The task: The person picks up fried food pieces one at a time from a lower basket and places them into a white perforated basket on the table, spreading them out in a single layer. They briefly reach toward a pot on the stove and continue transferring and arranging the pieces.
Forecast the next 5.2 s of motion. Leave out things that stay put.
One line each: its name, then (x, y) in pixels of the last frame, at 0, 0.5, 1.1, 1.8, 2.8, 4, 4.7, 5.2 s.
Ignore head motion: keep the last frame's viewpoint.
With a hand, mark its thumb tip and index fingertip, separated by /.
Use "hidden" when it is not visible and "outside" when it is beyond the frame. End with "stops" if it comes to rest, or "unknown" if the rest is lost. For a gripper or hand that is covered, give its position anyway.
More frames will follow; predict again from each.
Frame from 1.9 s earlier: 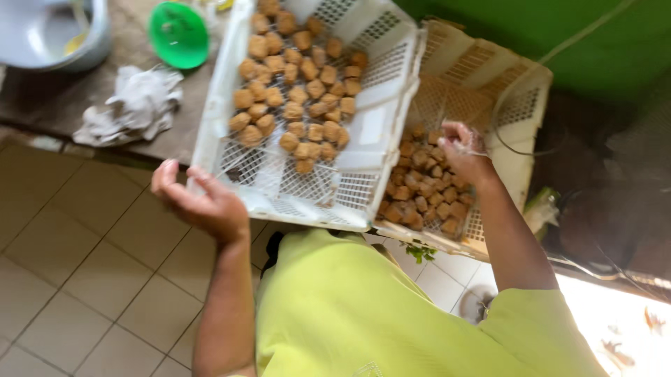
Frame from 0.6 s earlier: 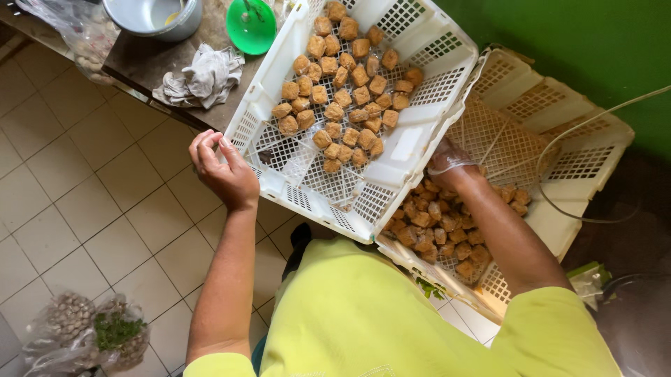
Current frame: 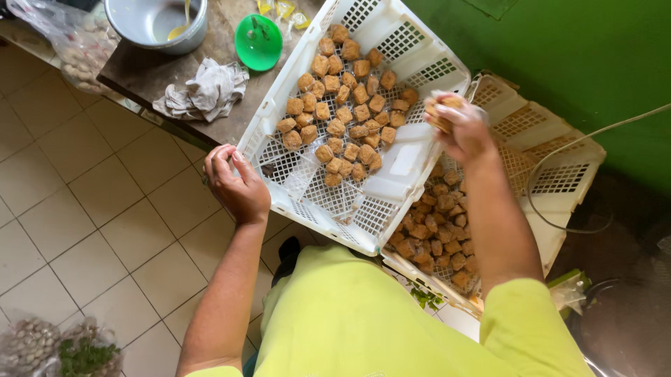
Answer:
fried tofu cube: (438, 117) (386, 162) (362, 200) stops
fried tofu cube: (449, 103) (377, 146) (324, 159) (332, 198) stops
left hand: (235, 153)/(233, 151) (240, 153)/(237, 148) (245, 153)/(240, 146) (237, 158)/(235, 155) (229, 152)/(228, 149) (268, 134)/(259, 126) (256, 137)/(246, 129) (257, 132)/(246, 123)
right hand: (441, 107)/(438, 98) (378, 158)/(370, 149) (313, 171)/(310, 151) (455, 209)/(470, 177) (441, 184)/(431, 169) (409, 172)/(413, 156) (456, 223)/(464, 191) (452, 212)/(455, 186)

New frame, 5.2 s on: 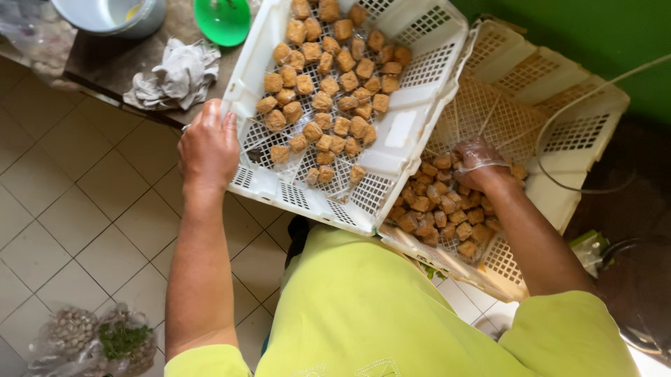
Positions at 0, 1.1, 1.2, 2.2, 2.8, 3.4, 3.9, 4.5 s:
fried tofu cube: hidden (273, 123) (276, 117) (261, 134) stops
light golden tofu cube: hidden hidden hidden hidden hidden (487, 154) (341, 85) (319, 76)
left hand: (232, 114)/(220, 106) (245, 106)/(236, 106) (247, 106)/(238, 107) (234, 130)/(214, 119) (230, 123)/(214, 117) (239, 115)/(218, 109) (245, 116)/(226, 110) (243, 122)/(228, 116)
right hand: (457, 176)/(460, 148) (279, 117)/(279, 105) (289, 110)/(292, 94) (497, 186)/(517, 158) (467, 186)/(477, 162) (467, 162)/(466, 151) (333, 85)/(333, 77) (477, 147)/(484, 132)

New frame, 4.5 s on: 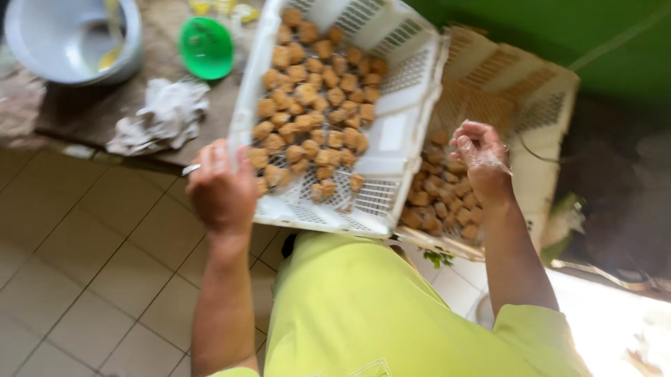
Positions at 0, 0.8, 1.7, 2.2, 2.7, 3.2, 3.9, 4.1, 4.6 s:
fried tofu cube: hidden hidden hidden hidden hidden hidden hidden (459, 139) (319, 186)
left hand: (243, 149)/(227, 146) (244, 173)/(230, 161) (264, 160)/(248, 157) (268, 161)/(251, 155) (264, 161)/(247, 158) (262, 160)/(247, 159) (264, 153)/(247, 149) stops
right hand: (460, 138)/(463, 125) (421, 184)/(414, 164) (442, 196)/(441, 152) (421, 160)/(427, 135) (416, 161)/(423, 130) (414, 154)/(422, 129) (441, 136)/(443, 130) (461, 130)/(454, 121) (324, 180)/(314, 167)

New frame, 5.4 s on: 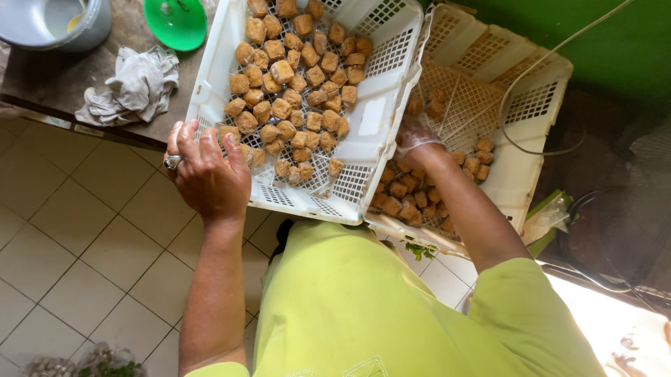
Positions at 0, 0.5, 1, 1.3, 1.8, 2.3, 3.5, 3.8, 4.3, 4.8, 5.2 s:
golden fried tofu cube: hidden hidden (373, 136) (282, 159) (319, 143) hidden (356, 164) (372, 162) (379, 165) (396, 178) (416, 211)
left hand: (230, 136)/(215, 133) (229, 131)/(214, 128) (233, 128)/(215, 123) (232, 125)/(215, 119) (236, 128)/(219, 122) (238, 132)/(218, 125) (230, 137)/(216, 133) (226, 138)/(213, 135) (224, 139)/(211, 136) (369, 188)/(363, 169) (409, 204)/(409, 200)
right hand: (405, 153)/(397, 127) (399, 140)/(393, 128) (376, 131)/(362, 125) (281, 158)/(271, 147) (315, 147)/(312, 137) (389, 136)/(395, 120) (368, 167)/(340, 148) (387, 155)/(356, 152) (391, 166)/(366, 158) (416, 174)/(387, 168) (443, 212)/(405, 202)

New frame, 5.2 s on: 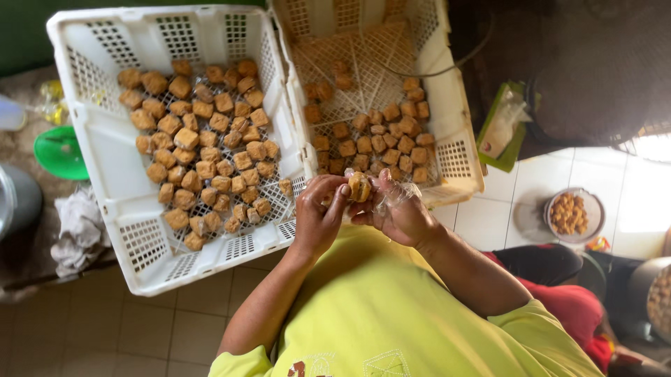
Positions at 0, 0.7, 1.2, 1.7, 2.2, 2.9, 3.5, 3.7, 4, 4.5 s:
golden fried tofu cube: (359, 187) (414, 303) outside (535, 317) (615, 264) hidden hidden hidden hidden hidden
left hand: (345, 187)/(346, 182) (332, 271)/(340, 244) (377, 275)/(387, 246) (485, 321)/(508, 290) (453, 279)/(463, 249) (294, 206)/(276, 182) (171, 224)/(119, 212) (167, 209)/(113, 198) (143, 208)/(106, 196) (132, 203)/(106, 190)
right hand: (384, 173)/(349, 183) (424, 307)/(418, 289) outside/(459, 368) (552, 322)/(550, 311) (626, 270)/(622, 263) (471, 294)/(468, 290) (426, 168)/(430, 150) (395, 127)/(399, 90) (388, 108)/(390, 74) (392, 115)/(386, 86)

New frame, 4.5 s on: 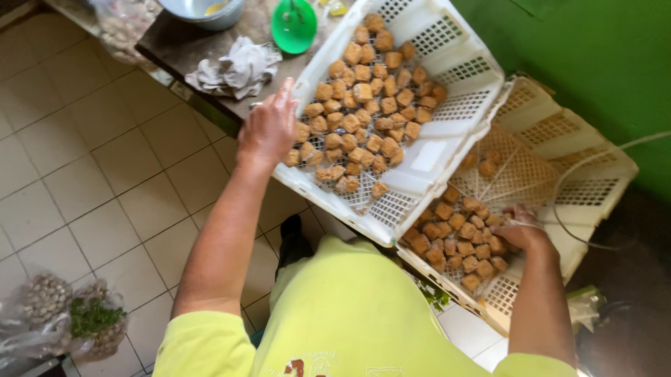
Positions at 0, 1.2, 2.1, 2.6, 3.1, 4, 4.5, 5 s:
left hand: (295, 102)/(288, 77) (309, 123)/(300, 103) (303, 107)/(290, 91) (307, 114)/(302, 98) (313, 140)/(304, 118) (298, 119)/(283, 107) (307, 112)/(289, 98) (311, 116)/(292, 104)
right hand: (486, 227)/(500, 204) (495, 189)/(501, 188) (381, 102)/(390, 86) (336, 79)/(347, 64) (458, 234)/(463, 224) (466, 167)/(480, 141) (448, 170)/(466, 132) (437, 151)/(443, 137)

